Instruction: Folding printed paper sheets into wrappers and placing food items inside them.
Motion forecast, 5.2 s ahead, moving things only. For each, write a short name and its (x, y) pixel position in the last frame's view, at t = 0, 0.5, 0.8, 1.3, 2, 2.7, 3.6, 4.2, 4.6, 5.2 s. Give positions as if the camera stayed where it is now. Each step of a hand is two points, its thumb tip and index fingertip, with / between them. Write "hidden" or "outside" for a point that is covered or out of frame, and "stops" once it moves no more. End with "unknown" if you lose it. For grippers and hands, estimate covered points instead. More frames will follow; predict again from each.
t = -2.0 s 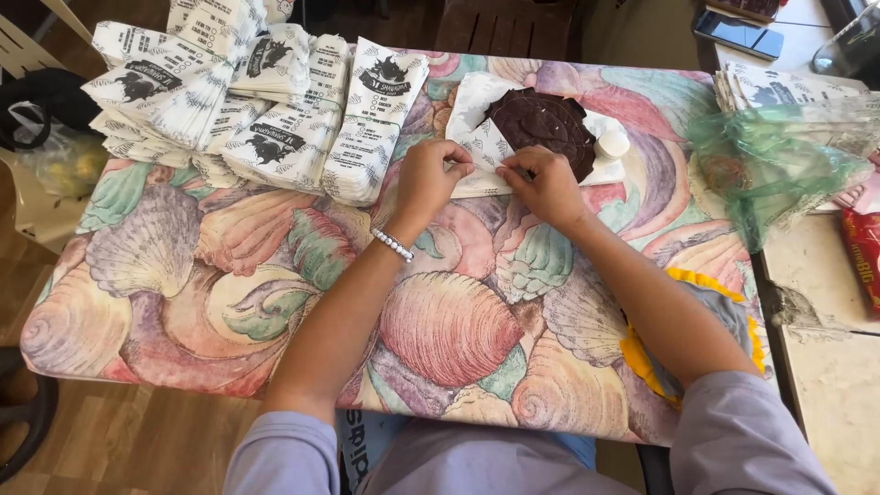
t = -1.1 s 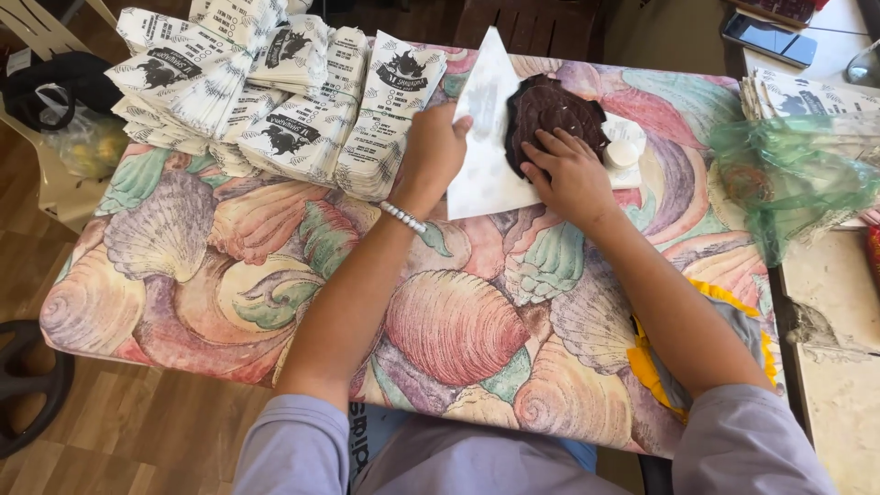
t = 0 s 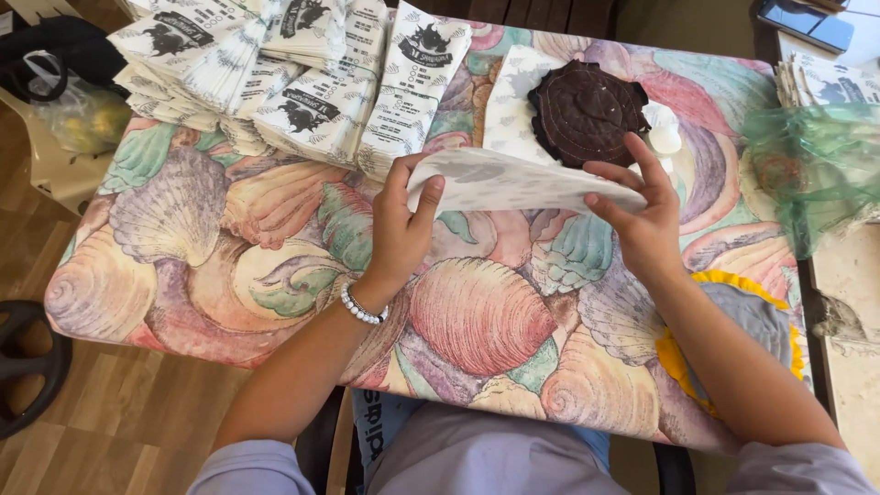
white printed paper sheet: (516, 184) (522, 167) (522, 170) (511, 167) (520, 169) (499, 172) (504, 319) stops
left hand: (438, 178)/(437, 167) (433, 172)/(440, 177) (428, 176)/(428, 173) (425, 176)/(423, 165) (440, 183)/(439, 170) (442, 192)/(443, 174) (452, 245)/(457, 250) (445, 261)/(446, 259) (439, 260)/(428, 262) (452, 289)/(472, 256)
right hand: (584, 201)/(626, 136) (584, 195)/(624, 138) (587, 194)/(621, 141) (585, 194)/(614, 144) (578, 198)/(586, 174) (542, 120)/(541, 122) (508, 255)/(499, 253) (507, 263)/(496, 262) (507, 267)/(484, 260) (517, 262)/(500, 264)

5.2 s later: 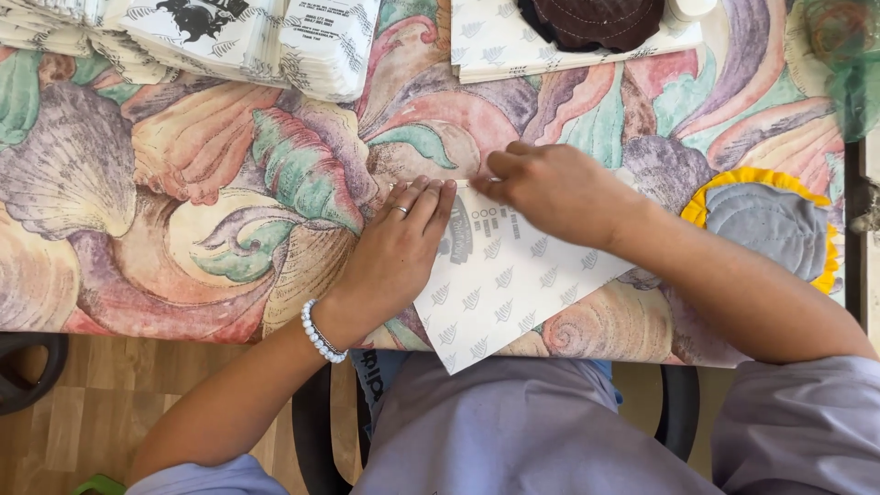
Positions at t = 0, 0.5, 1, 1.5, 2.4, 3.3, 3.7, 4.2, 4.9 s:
white printed paper sheet: (502, 261) (514, 257) (512, 256) (516, 258) (509, 261) (544, 228) (518, 106) (583, 238) (548, 212)
left hand: (435, 229)/(453, 186) (440, 231)/(454, 182) (467, 234)/(470, 181) (468, 235)/(485, 180) (462, 237)/(468, 184) (515, 188)/(519, 169) (475, 161)/(467, 158) (372, 171)/(409, 125) (429, 206)/(435, 200)
right hand: (509, 187)/(489, 190) (589, 185)/(568, 183) (580, 198)/(546, 183) (585, 194)/(574, 188) (576, 193)/(570, 196) (673, 198)/(732, 114) (583, 172)/(597, 127) (607, 183)/(603, 180) (502, 294)/(504, 285)

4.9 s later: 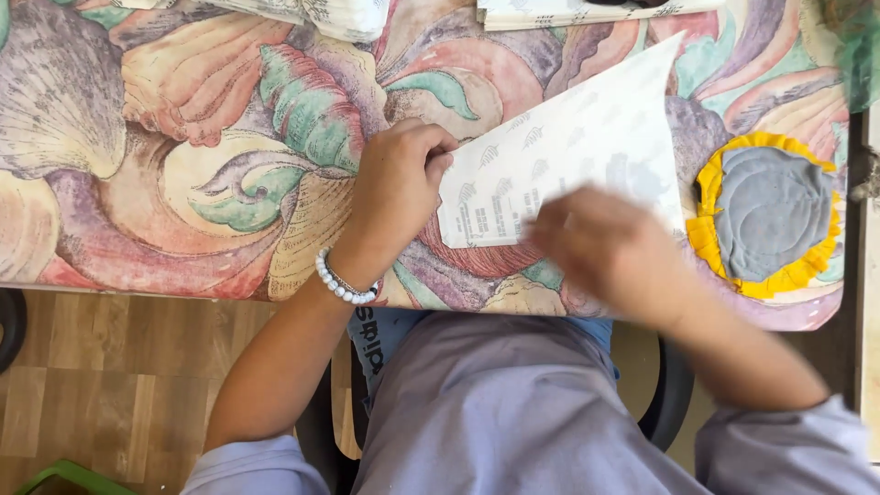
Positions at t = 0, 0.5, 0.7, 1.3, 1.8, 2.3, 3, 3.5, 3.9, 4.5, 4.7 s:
white printed paper sheet: (571, 168) (602, 203) (595, 200) (588, 199) (586, 201) (590, 188) (568, 197) (580, 192) stops
left hand: (447, 160)/(453, 154) (481, 247)/(482, 241) (479, 247)/(481, 240) (481, 245)/(477, 239) (477, 247)/(473, 241) (459, 250)/(480, 240) (474, 258)/(524, 235) (475, 248)/(520, 235) (498, 241)/(529, 224) (490, 248)/(530, 226) (488, 236)/(563, 217)
right hand: (531, 244)/(533, 235) (506, 285)/(501, 259) (527, 287)/(517, 275) (553, 241)/(546, 239) (585, 244)/(575, 242) (534, 228)/(511, 198) (647, 183)/(654, 198) (642, 234)/(630, 225) (636, 239)/(628, 227) (644, 156)/(619, 150) (684, 138)/(677, 149)

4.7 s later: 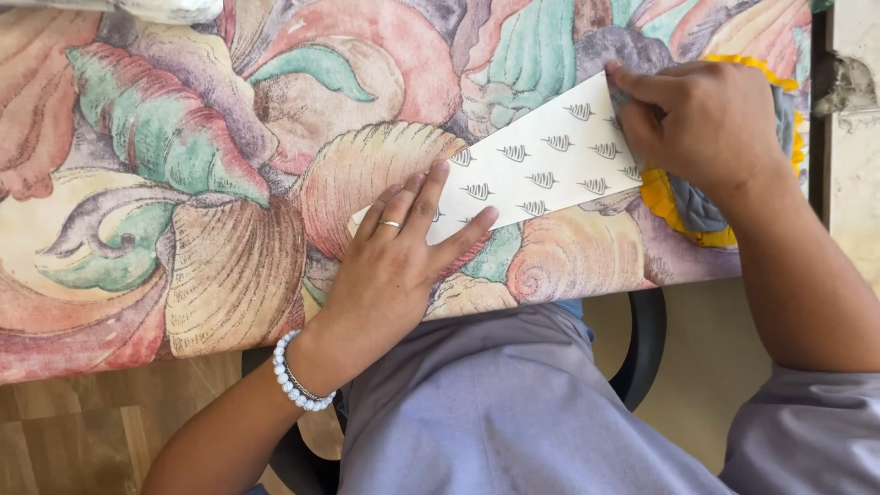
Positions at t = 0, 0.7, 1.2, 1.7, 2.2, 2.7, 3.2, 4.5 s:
white printed paper sheet: (509, 168) (518, 164) (502, 141) (497, 141) (496, 143) (481, 149) (472, 148) (757, 117)
gray pot holder with yellow frill: (736, 151) (734, 136) (687, 226) (660, 248) stops
left hand: (418, 240)/(496, 208) (431, 240)/(502, 191) (452, 209)/(491, 158) (456, 205)/(486, 177) (414, 199)/(461, 180) (420, 196)/(461, 166) (404, 173)/(400, 121) outside
right hand: (628, 80)/(622, 92) (653, 194)/(684, 142) (622, 310)/(632, 256) (580, 191)/(563, 176) (591, 182)/(572, 169) (479, 148)/(469, 88) (508, 98)/(504, 66) outside

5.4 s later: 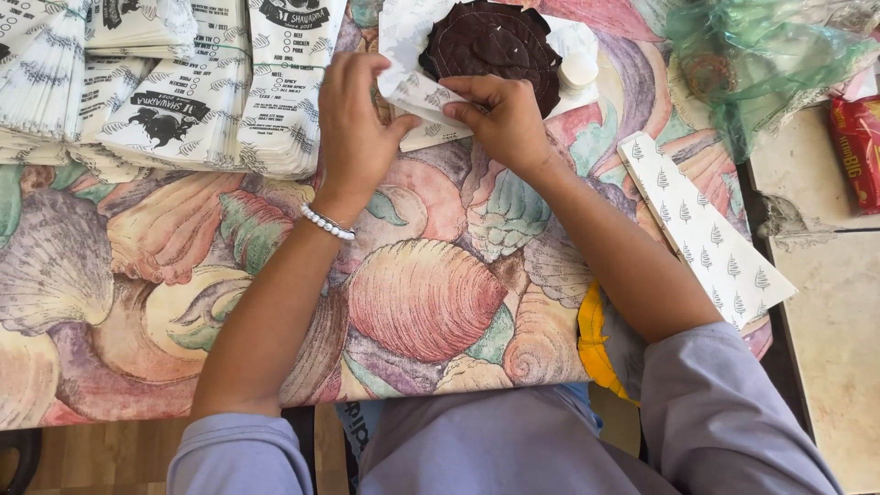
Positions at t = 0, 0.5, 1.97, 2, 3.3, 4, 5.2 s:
white printed paper sheet: (419, 85) (425, 74) (397, 183) (396, 190) (404, 187) (402, 184) (339, 240)
left hand: (431, 117)/(386, 69) (409, 27)/(375, 34) (317, 204)/(316, 184) (315, 205)/(314, 185) (304, 205)/(300, 189) (324, 206)/(316, 185) (339, 274)/(361, 257)
right hand: (446, 108)/(443, 82) (444, 110)/(449, 72) (496, 167)/(514, 116) (498, 167)/(517, 116) (507, 170)/(530, 111) (497, 177)/(530, 109) (423, 151)/(428, 162)

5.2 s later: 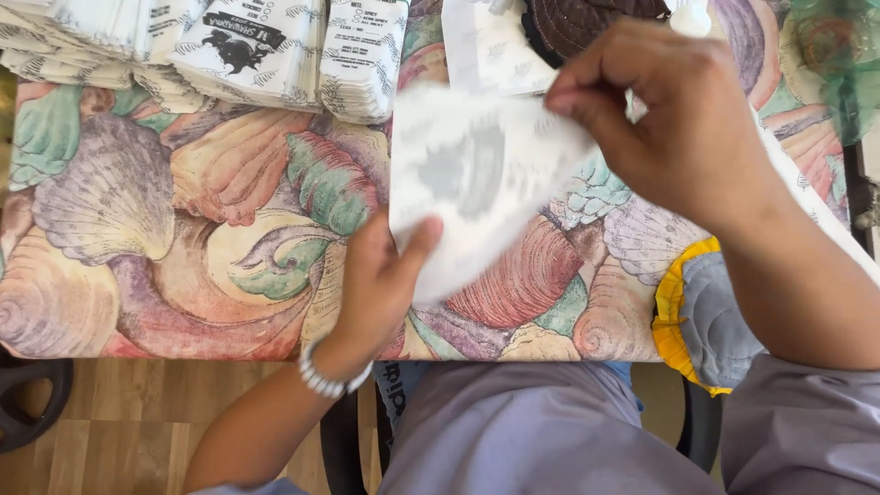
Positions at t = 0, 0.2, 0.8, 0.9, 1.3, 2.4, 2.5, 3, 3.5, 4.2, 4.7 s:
white printed paper sheet: (474, 179) (503, 257) (494, 260) (494, 262) (497, 260) (495, 265) (496, 266) (508, 251) stops
left hand: (437, 225)/(447, 211) (403, 243)/(387, 188) (420, 187)/(416, 181) (419, 188)/(415, 183) (416, 188)/(413, 194) (407, 197)/(402, 203) (407, 199)/(402, 205) (399, 198)/(422, 195) (434, 226)/(440, 188) (430, 236)/(448, 183) (433, 232)/(465, 187)
right hand: (556, 89)/(562, 103) (524, 162)/(520, 168) (467, 174)/(475, 173) (468, 176)/(475, 175) (479, 180)/(484, 179) (485, 191)/(460, 189) (487, 192)/(462, 190) (486, 193)/(449, 194) (561, 166)/(553, 173) (571, 193)/(541, 188) (572, 189)/(520, 182)

